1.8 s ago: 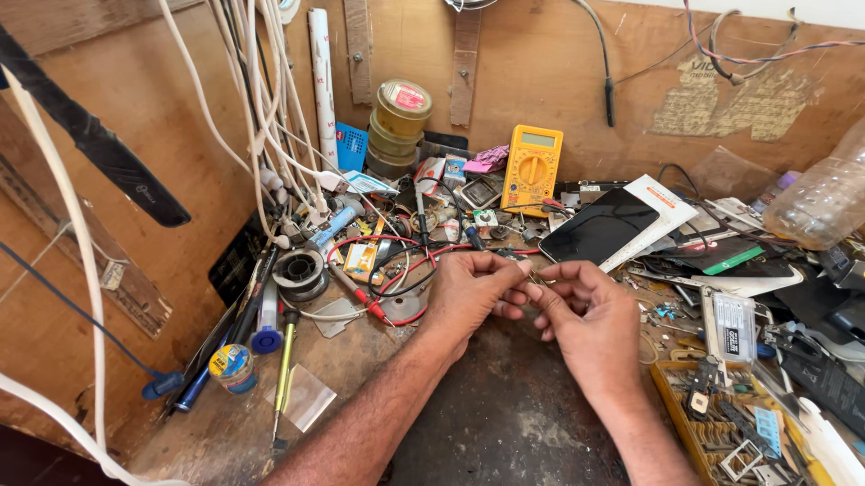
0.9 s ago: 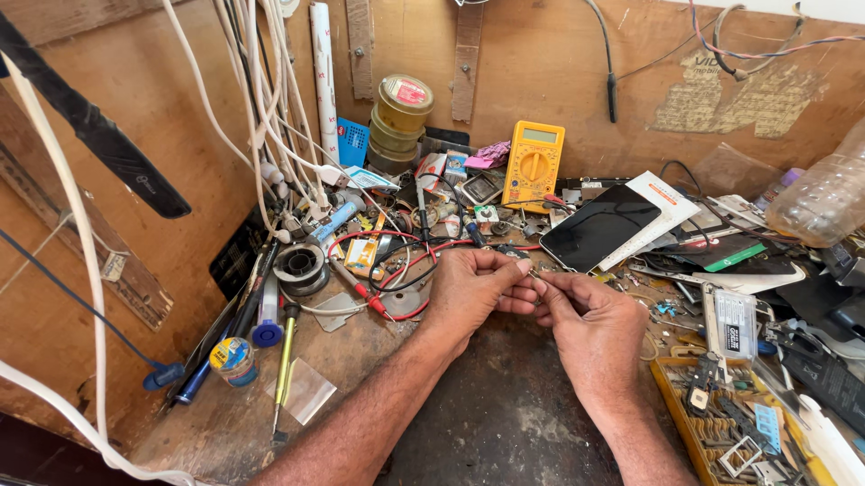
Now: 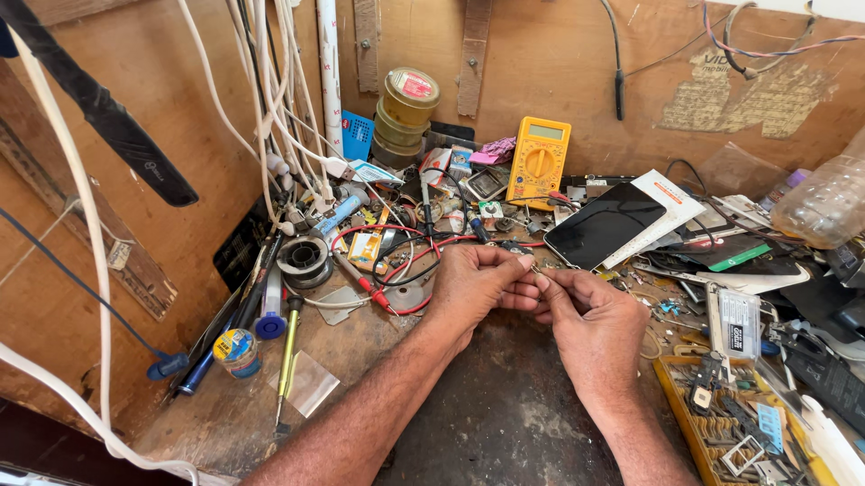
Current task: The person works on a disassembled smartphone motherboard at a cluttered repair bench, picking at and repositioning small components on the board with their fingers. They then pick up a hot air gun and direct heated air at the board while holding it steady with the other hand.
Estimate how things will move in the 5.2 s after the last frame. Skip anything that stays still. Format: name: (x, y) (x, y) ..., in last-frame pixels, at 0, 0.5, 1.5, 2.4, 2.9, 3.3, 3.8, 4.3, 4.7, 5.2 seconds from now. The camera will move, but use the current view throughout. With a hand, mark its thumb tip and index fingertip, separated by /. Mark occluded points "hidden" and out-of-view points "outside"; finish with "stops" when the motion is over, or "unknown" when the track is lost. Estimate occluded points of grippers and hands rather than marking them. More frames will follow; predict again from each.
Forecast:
phone circuit board: hidden (503, 274) (503, 274) (508, 267) (512, 266) (502, 256) stops
small thin metal component: (535, 270) (550, 274) (554, 272) (565, 270) (559, 269) (559, 269) (553, 265) (544, 251) (539, 267) (535, 270)
left hand: (525, 259)/(530, 268) (544, 268)/(537, 263) (502, 233)/(497, 237) (520, 289)/(486, 253) (509, 273)/(486, 242) (504, 245)/(513, 247) (509, 256)/(509, 246) (503, 256)/(505, 252) (504, 258)/(505, 247) (506, 258)/(507, 245)
right hand: (544, 280)/(541, 273) (546, 279)/(537, 278) (564, 271)/(561, 272) (565, 279)/(573, 270) (570, 278)/(573, 275) (578, 272)/(583, 270) (568, 275)/(572, 271) (558, 264)/(562, 264) (550, 279)/(553, 277) (547, 279)/(549, 279)

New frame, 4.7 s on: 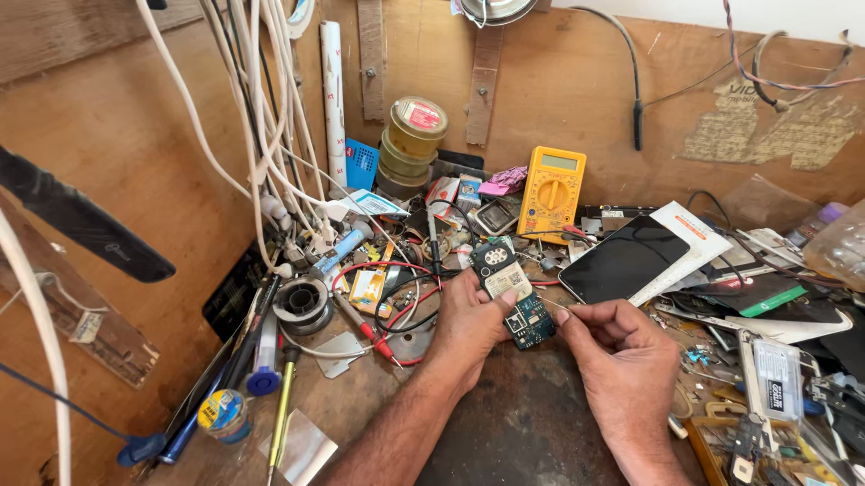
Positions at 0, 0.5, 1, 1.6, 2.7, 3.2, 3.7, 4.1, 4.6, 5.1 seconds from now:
right hand: (566, 318)/(568, 315) (562, 317)/(564, 317) (559, 319)/(563, 315) (559, 319)/(562, 317) (557, 322)/(561, 318) (555, 327)/(558, 317) (561, 322)/(565, 319) (561, 324)/(561, 320) (555, 330)/(555, 321) (580, 313)/(587, 314)

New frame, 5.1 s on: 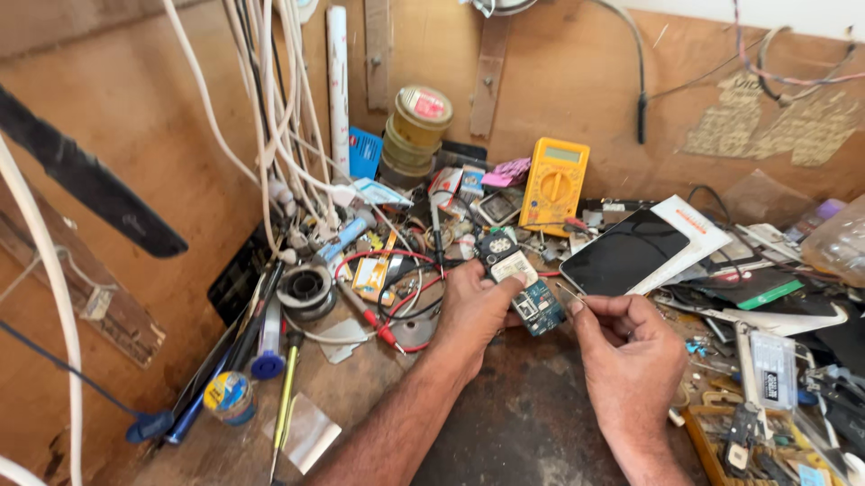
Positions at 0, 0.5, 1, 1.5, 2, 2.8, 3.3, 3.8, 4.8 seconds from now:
phone circuit board: (520, 281) (515, 296) (491, 287) (504, 271) (488, 293) (495, 308) (498, 313) (503, 315) (505, 315)
small thin metal component: (568, 292) (572, 298) (561, 314) (567, 312) (564, 304) (546, 288) (542, 293) (540, 291) hidden
left hand: (523, 278)/(523, 273) (511, 282)/(488, 261) (491, 278)/(477, 267) (509, 265)/(501, 260) (501, 276)/(495, 266) (511, 298)/(518, 277) (513, 303)/(519, 284) (522, 304)/(527, 283) (523, 305)/(525, 279)
right hand: (579, 305)/(586, 306) (583, 309)/(584, 305) (575, 326)/(578, 321) (571, 327)/(577, 321) (575, 318)/(576, 315) (556, 297)/(557, 290) (550, 300)/(554, 295) stops

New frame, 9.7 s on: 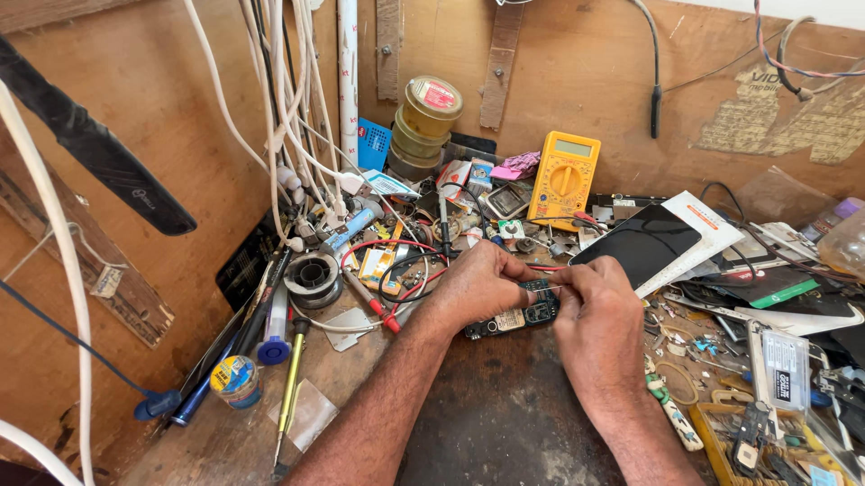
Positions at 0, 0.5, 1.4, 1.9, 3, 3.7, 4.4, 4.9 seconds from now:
right hand: (563, 287)/(559, 278) (559, 289)/(562, 284) (559, 291)/(565, 289) (559, 290)/(566, 287) (561, 286)/(565, 283) (560, 290)/(567, 286) (558, 293)/(566, 288) (579, 288)/(583, 292)

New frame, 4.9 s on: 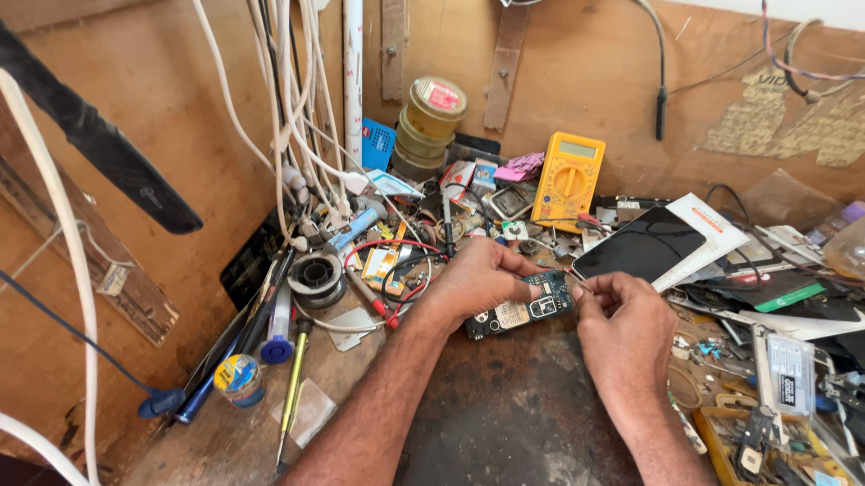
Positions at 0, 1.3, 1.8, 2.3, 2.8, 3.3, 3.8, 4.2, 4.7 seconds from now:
phone circuit board: (518, 306) (543, 311) stops
left hand: (534, 297)/(542, 279) (559, 290)/(558, 271) (558, 292)/(560, 271) (559, 293)/(559, 270) (559, 293)/(561, 272) stops
right hand: (582, 290)/(587, 294) (573, 275)/(579, 280) stops

